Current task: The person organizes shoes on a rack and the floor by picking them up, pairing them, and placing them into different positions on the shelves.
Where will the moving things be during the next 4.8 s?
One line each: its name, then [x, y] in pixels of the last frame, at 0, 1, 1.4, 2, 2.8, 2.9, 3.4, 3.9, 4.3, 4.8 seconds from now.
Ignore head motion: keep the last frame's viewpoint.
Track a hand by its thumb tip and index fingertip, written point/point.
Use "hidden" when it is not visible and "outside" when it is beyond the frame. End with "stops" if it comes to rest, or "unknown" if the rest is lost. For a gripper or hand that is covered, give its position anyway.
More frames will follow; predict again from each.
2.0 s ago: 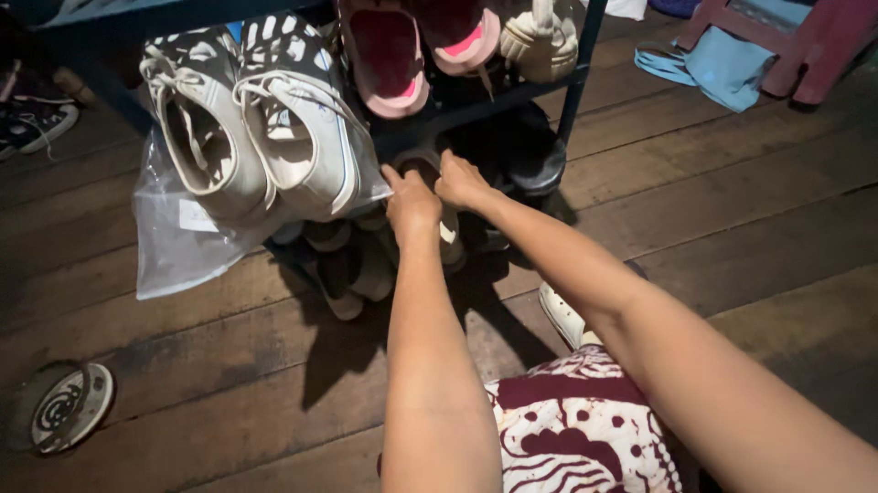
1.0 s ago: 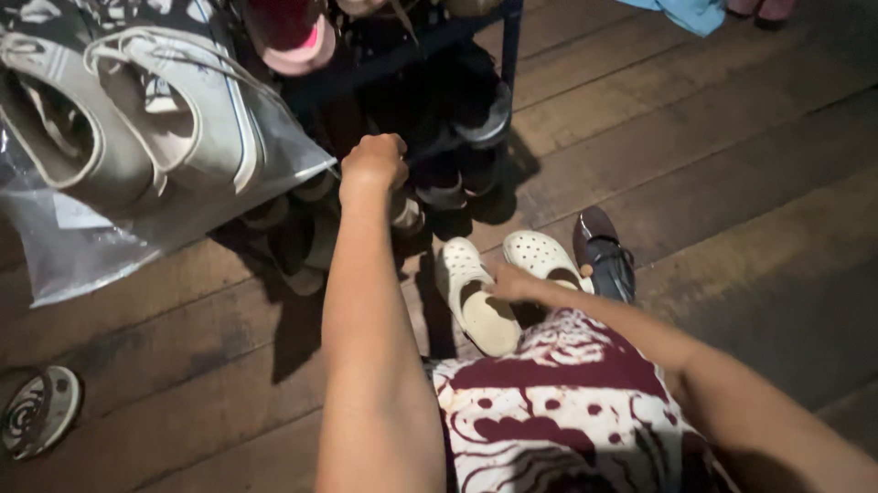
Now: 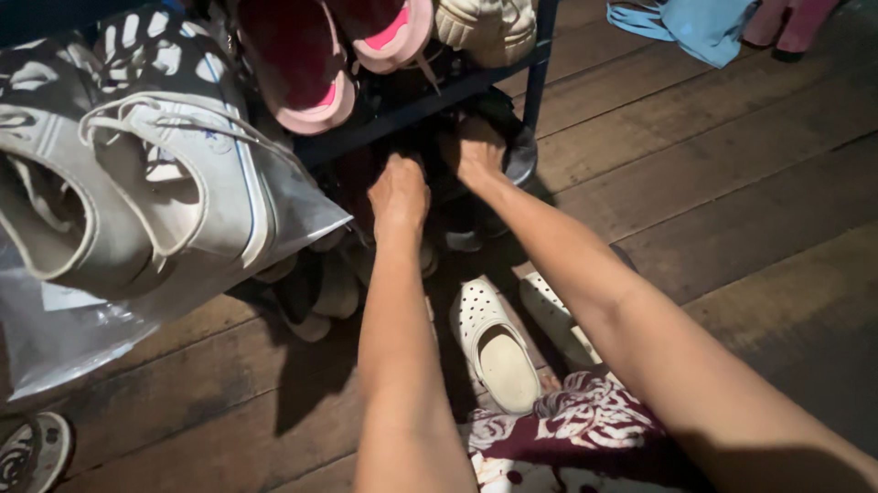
black shoe: [446, 153] [537, 312] [538, 326] [538, 326] [538, 326] [538, 326] [538, 326] hidden hidden hidden
black shoe: [505, 141] [612, 297] [617, 321] [617, 321] [617, 321] [617, 321] [617, 321] hidden hidden hidden
pair of white flip-flops with blue straps: hidden [442, 145] [442, 145] [457, 139] [465, 150] [463, 153] [505, 208] [589, 296] [594, 284] [594, 284]
red flip-flop: hidden [352, 179] [352, 179] [352, 179] [371, 183] [369, 182] [400, 188] [479, 331] [410, 364] [410, 364]
red flip-flop: hidden [384, 166] [384, 166] [384, 166] [402, 175] [400, 174] [414, 175] [514, 325] [505, 321] [505, 321]
left hand: [412, 186]/[413, 178] [440, 213]/[442, 207] [416, 209]/[418, 203] [392, 139]/[382, 147] [406, 145]/[396, 153] [406, 144]/[398, 151] [433, 197]/[427, 186] [515, 304]/[520, 297] [339, 260]/[337, 253] [290, 230]/[285, 227]
right hand: [440, 128]/[454, 123] [586, 312]/[586, 291] [561, 269]/[577, 237] [432, 121]/[442, 104] [431, 128]/[438, 125] [432, 129]/[439, 124] [491, 176]/[493, 157] [566, 287]/[567, 270] [451, 232]/[451, 208] [300, 220]/[290, 195]

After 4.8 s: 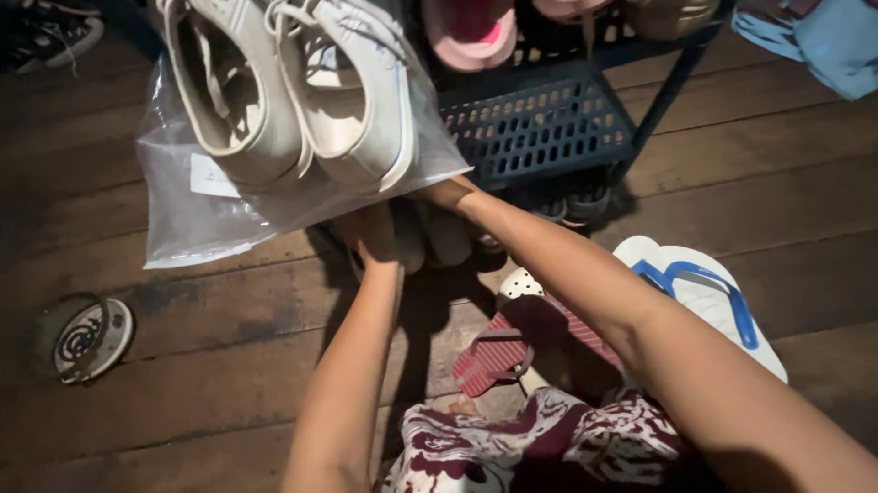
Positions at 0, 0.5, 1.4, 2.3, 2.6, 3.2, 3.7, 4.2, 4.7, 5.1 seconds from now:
pair of white flip-flops with blue straps: [693, 304] [693, 304] [693, 304] [693, 304] [693, 304] [693, 304] [693, 304] [690, 330] [656, 245] [585, 179]
gray lace-up sneaker: hidden [383, 258] [399, 393] [404, 386] stops
gray lace-up sneaker: hidden [450, 229] [474, 339] [486, 378] stops
small light blue sandal: hidden [439, 203] [478, 386] [480, 403] [480, 403] [480, 403] hidden hidden hidden hidden
small light blue sandal: hidden hidden hidden hidden [351, 252] [388, 353] [369, 360] stops
left hand: [381, 189]/[375, 185] [378, 224]/[357, 222] [396, 433]/[385, 426] [331, 197]/[325, 188] [351, 254]/[336, 243] [402, 412]/[382, 401] [458, 281]/[445, 264] [665, 212]/[640, 189] [545, 157]/[526, 133] [527, 154]/[507, 142]
right hand: [394, 181]/[389, 155] [457, 203]/[469, 166] [527, 392]/[508, 368] [357, 206]/[352, 195] [373, 260]/[370, 240] [497, 376]/[486, 357] [643, 265]/[640, 248] [665, 316]/[683, 300] [672, 224]/[671, 214] [586, 138]/[592, 134]

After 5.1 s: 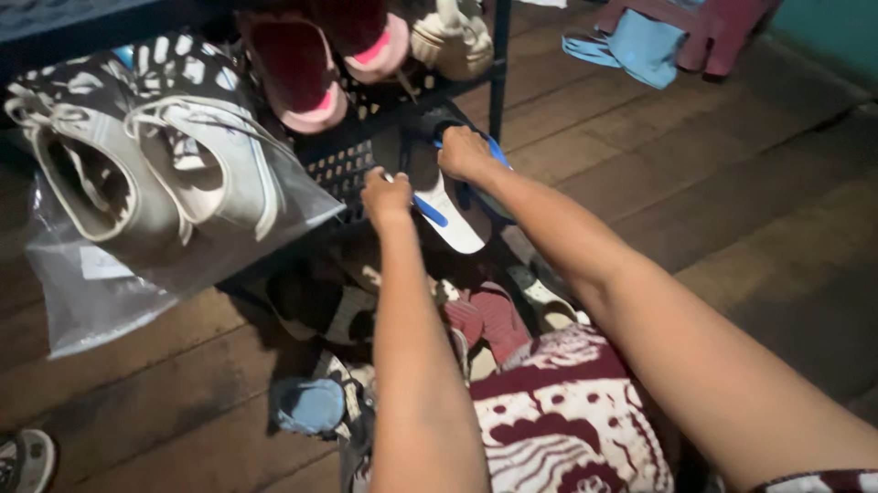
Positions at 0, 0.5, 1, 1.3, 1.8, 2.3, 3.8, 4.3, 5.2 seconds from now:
pair of white flip-flops with blue straps: [453, 185] [436, 171] [432, 158] [430, 138] [432, 143] [428, 141] stops
red flip-flop: [464, 322] [464, 322] [464, 322] [464, 322] [464, 322] [464, 322] [464, 322] [447, 344] [356, 242]
red flip-flop: [501, 322] [501, 322] [501, 322] [501, 322] [501, 322] [501, 322] [501, 322] [491, 311] [408, 192]
left hand: [400, 175]/[382, 170] [402, 182]/[395, 178] [420, 180]/[405, 176] [454, 208]/[438, 154] [438, 205]/[426, 163] [428, 175]/[418, 156] [439, 257]/[445, 237] [438, 378]/[417, 351] [339, 241]/[332, 240]
right hand: [446, 152]/[450, 147] [424, 135]/[423, 132] [420, 140]/[432, 133] [464, 168]/[463, 149] [463, 187]/[470, 171] [458, 180]/[467, 168] [506, 255]/[505, 237] [508, 339]/[519, 305] [422, 190]/[418, 184]

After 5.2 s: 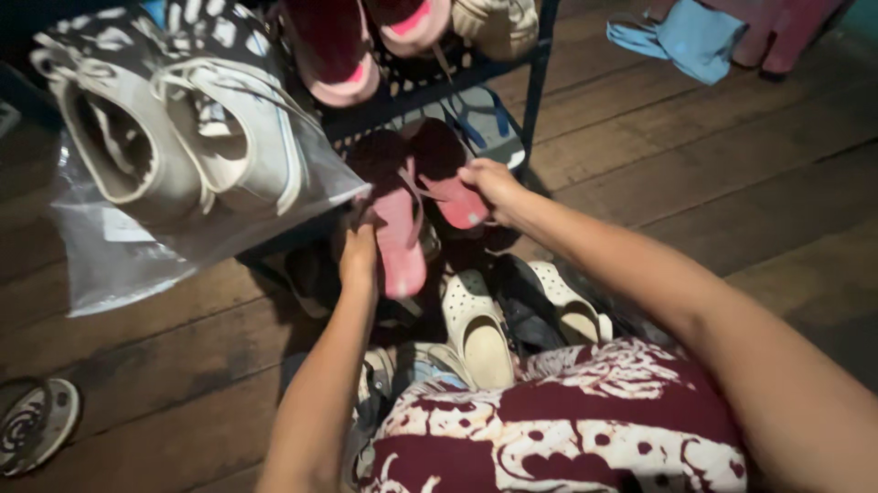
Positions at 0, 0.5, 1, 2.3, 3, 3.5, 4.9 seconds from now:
red flip-flop: [391, 219] [381, 182] [380, 191] [371, 178] [361, 178] [369, 181] [351, 195]
red flip-flop: [447, 174] [412, 156] [410, 164] [403, 163] [397, 161] [399, 165] [364, 168]
small light blue sandal: [312, 373] [312, 373] [312, 373] [312, 373] [312, 373] [312, 373] [296, 357]
left hand: [374, 216]/[366, 215] [353, 170]/[343, 173] [349, 173]/[333, 174] [347, 178]/[324, 170] [363, 194]/[341, 178] [372, 209]/[341, 183] [334, 355]/[327, 349]
right hand: [462, 174]/[458, 167] [422, 147]/[419, 151] [393, 152]/[391, 157] [425, 166]/[424, 158] [428, 179]/[430, 162] [431, 179]/[422, 156] [422, 307]/[418, 272]

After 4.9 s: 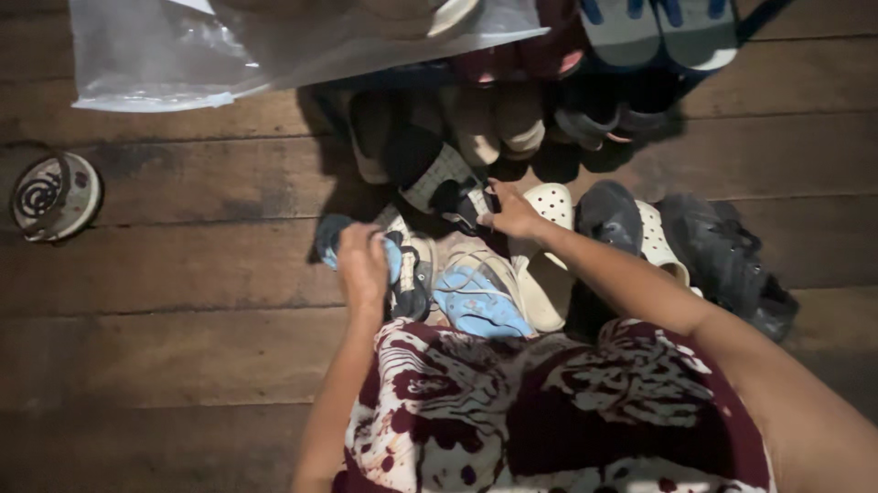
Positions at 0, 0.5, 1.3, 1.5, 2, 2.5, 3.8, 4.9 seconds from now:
small light blue sandal: [354, 248] [374, 229] stops
beige sandal with black straps: [442, 181] [425, 212] [438, 220] [445, 221] [470, 141] [458, 67] hidden hidden
beige sandal with black straps: [409, 267] [409, 267] [388, 267] [377, 273] [367, 266] [367, 104] hidden hidden
left hand: [378, 239]/[373, 229] [437, 332]/[427, 291] [383, 296]/[384, 281] [377, 298]/[351, 280] [327, 313]/[314, 286] [350, 109]/[334, 82] [338, 39]/[327, 50] [547, 252]/[550, 242]
right hand: [481, 219]/[491, 178] [464, 237]/[471, 225] [465, 236]/[464, 233] [478, 236]/[474, 234] [505, 149]/[495, 154] [458, 21]/[455, 37] [439, 16]/outside [688, 228]/[687, 203]

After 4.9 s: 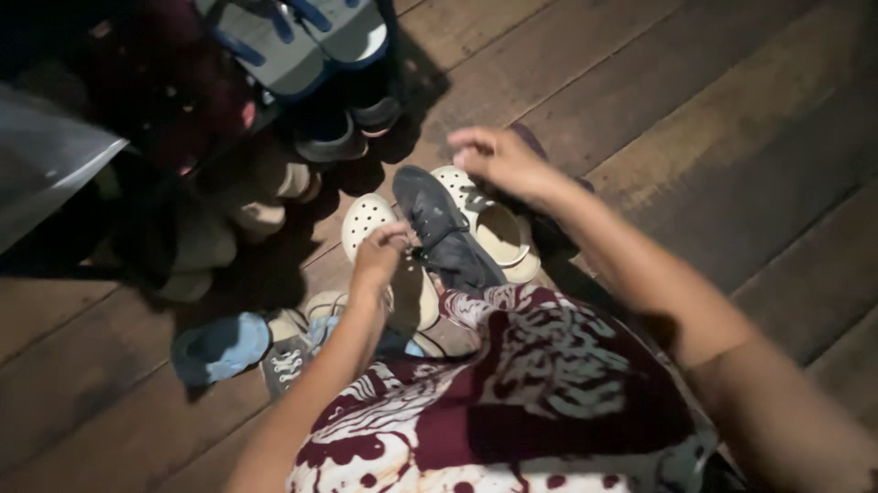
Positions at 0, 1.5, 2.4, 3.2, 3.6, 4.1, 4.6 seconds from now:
black shoe: [446, 236] [452, 232] [314, 144] [282, 34] [292, 47] stops
black shoe: hidden [518, 194] [407, 52] outside [361, 0] [367, 6] [367, 6]
left hand: [399, 241]/[398, 231] [455, 274]/[440, 260] [306, 183]/[274, 140] [240, 33]/[243, 62] [248, 33]/[235, 45] [259, 43]/[240, 54] [285, 178]/[254, 158]
right hand: [455, 162]/[447, 141] [516, 236]/[535, 210] [432, 136]/[452, 88] [327, 24]/outside [331, 37]/outside [329, 34]/outside [424, 110]/[414, 84]

